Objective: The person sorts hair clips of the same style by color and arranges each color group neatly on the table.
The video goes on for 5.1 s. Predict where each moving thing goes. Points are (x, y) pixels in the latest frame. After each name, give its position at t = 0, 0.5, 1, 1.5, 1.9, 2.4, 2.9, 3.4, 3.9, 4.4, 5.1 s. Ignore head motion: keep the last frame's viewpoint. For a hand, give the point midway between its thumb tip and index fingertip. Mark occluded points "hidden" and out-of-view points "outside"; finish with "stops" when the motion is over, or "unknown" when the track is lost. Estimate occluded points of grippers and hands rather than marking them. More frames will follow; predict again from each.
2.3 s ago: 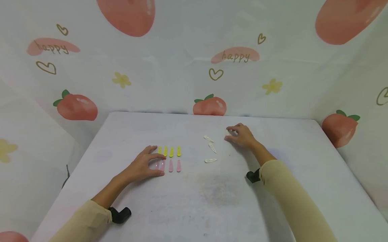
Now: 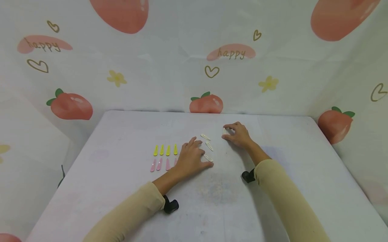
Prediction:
white hair clip: (207, 158) (208, 157) (198, 161) (189, 164) stops
white hair clip: (206, 136) (206, 136) (206, 136) (206, 136) (206, 136) (206, 136) (206, 138) (205, 137) (206, 136) (206, 137) (196, 162)
left hand: (207, 160) (209, 159) (198, 163) (188, 166) (186, 167) (194, 152) (200, 137) (202, 143) (206, 138) (205, 139) (196, 163)

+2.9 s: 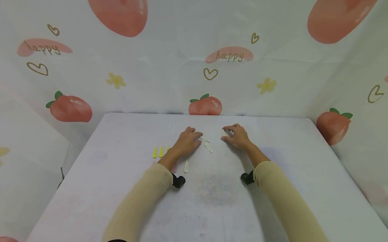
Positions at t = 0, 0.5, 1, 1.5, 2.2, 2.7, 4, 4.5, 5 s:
white hair clip: (205, 139) (204, 139) (206, 138) (205, 139) (195, 164) stops
left hand: (200, 139) (202, 145) (205, 140) (204, 140) (195, 165) (197, 164) (206, 151) stops

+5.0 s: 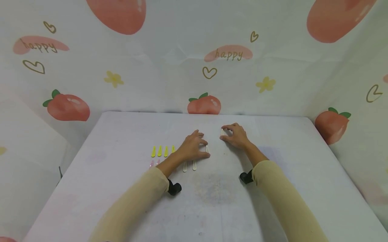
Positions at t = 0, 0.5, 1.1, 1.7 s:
white hair clip: (222, 132) (221, 132) (219, 137) (208, 162)
white hair clip: (207, 149) (202, 162) stops
left hand: (207, 151) (202, 165) stops
right hand: (220, 133) (220, 133) (217, 138) (206, 165)

